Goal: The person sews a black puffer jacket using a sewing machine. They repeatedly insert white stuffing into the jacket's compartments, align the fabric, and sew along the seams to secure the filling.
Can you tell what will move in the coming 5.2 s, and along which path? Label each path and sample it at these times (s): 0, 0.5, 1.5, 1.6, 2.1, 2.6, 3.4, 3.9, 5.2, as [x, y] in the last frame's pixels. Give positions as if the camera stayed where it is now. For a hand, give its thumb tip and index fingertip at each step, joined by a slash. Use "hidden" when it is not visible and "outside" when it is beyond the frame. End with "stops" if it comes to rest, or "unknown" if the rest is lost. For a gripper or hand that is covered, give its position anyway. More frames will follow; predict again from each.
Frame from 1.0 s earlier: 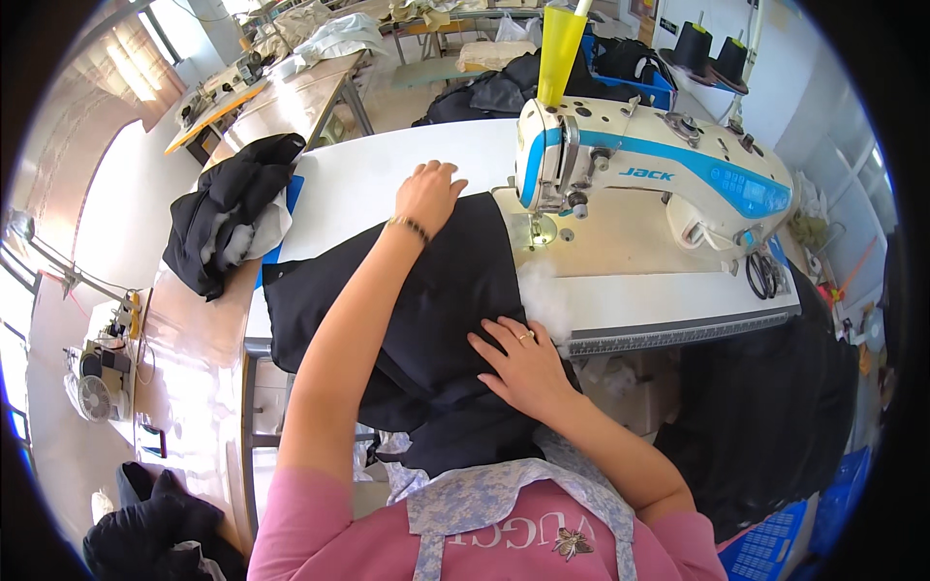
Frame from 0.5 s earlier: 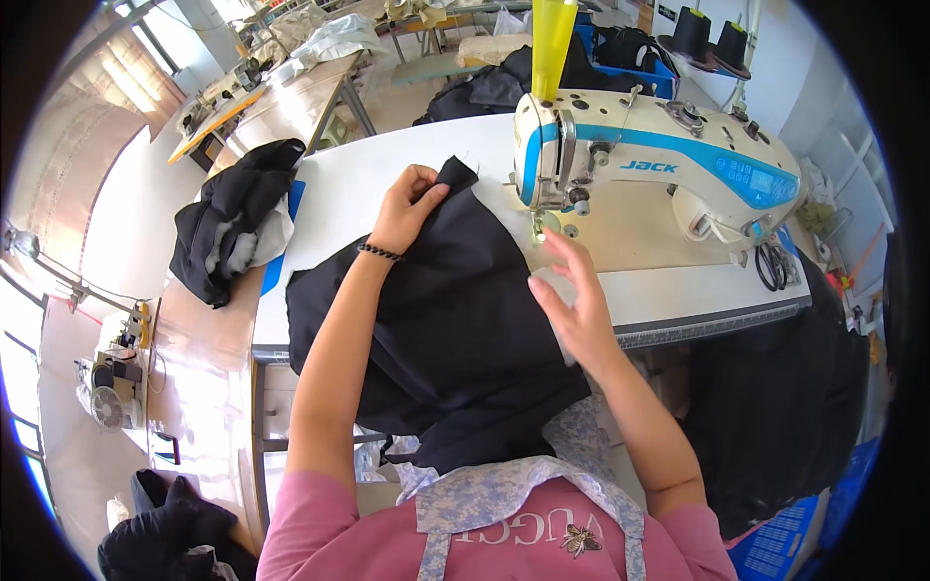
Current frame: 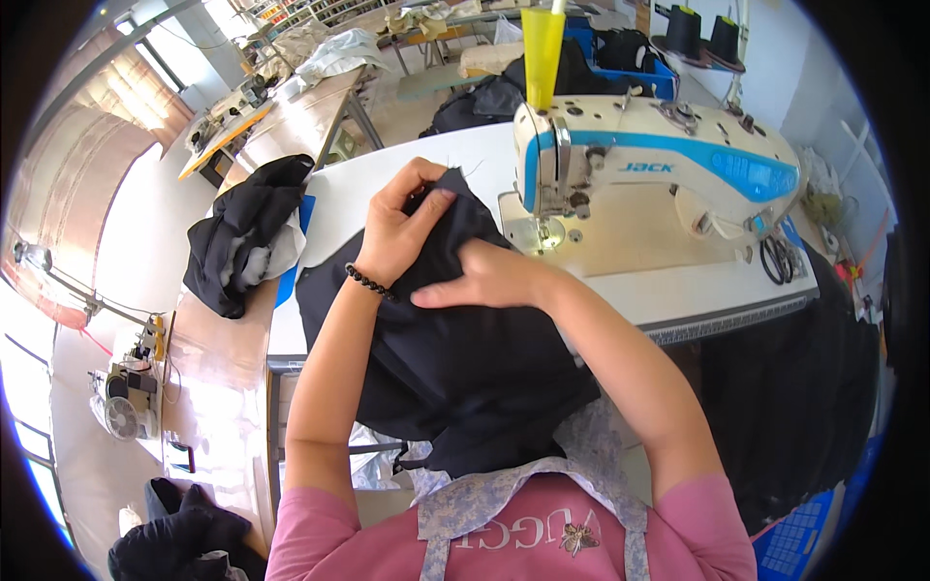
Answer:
left hand: [443, 186]/[438, 176] [391, 152]/[391, 148] [337, 126]/[342, 124] [340, 129]/[343, 127] [442, 165]/[431, 154] [509, 227]/[492, 216] [532, 225]/[508, 218] [522, 223]/[506, 214] [513, 278]/[549, 273]
right hand: [425, 298]/[432, 257] [550, 344]/[550, 295] [553, 388]/[563, 371] [544, 395]/[557, 379] [504, 367]/[511, 363] [558, 362]/[530, 345] [557, 385]/[529, 368] [558, 388]/[529, 371] [565, 370]/[528, 349]

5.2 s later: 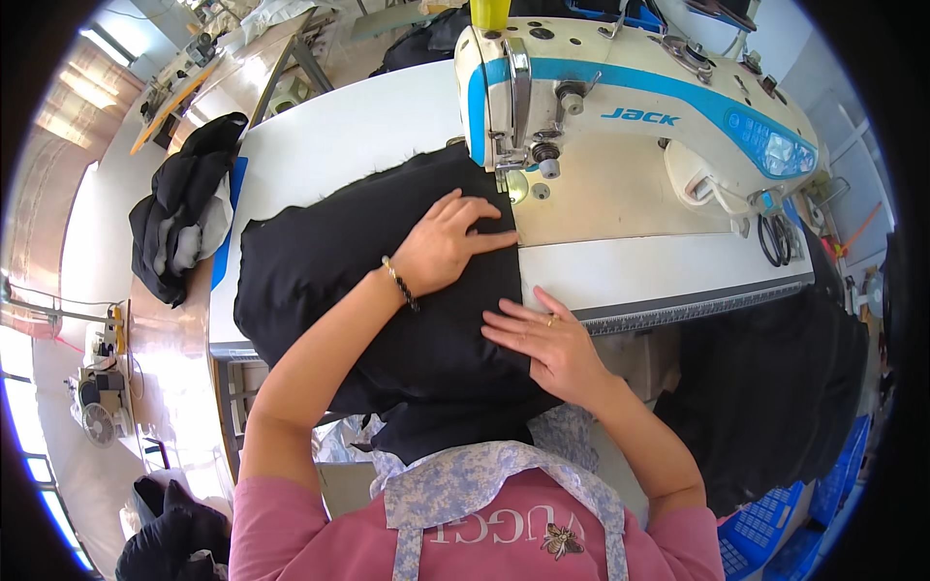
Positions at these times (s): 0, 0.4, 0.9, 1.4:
left hand: [468, 241]/[512, 236] [476, 270]/[506, 255] [471, 212]/[494, 203] [340, 243]/[340, 203]
right hand: [529, 352]/[484, 331] [528, 330]/[486, 310] [524, 267]/[487, 249] [503, 398]/[503, 387]

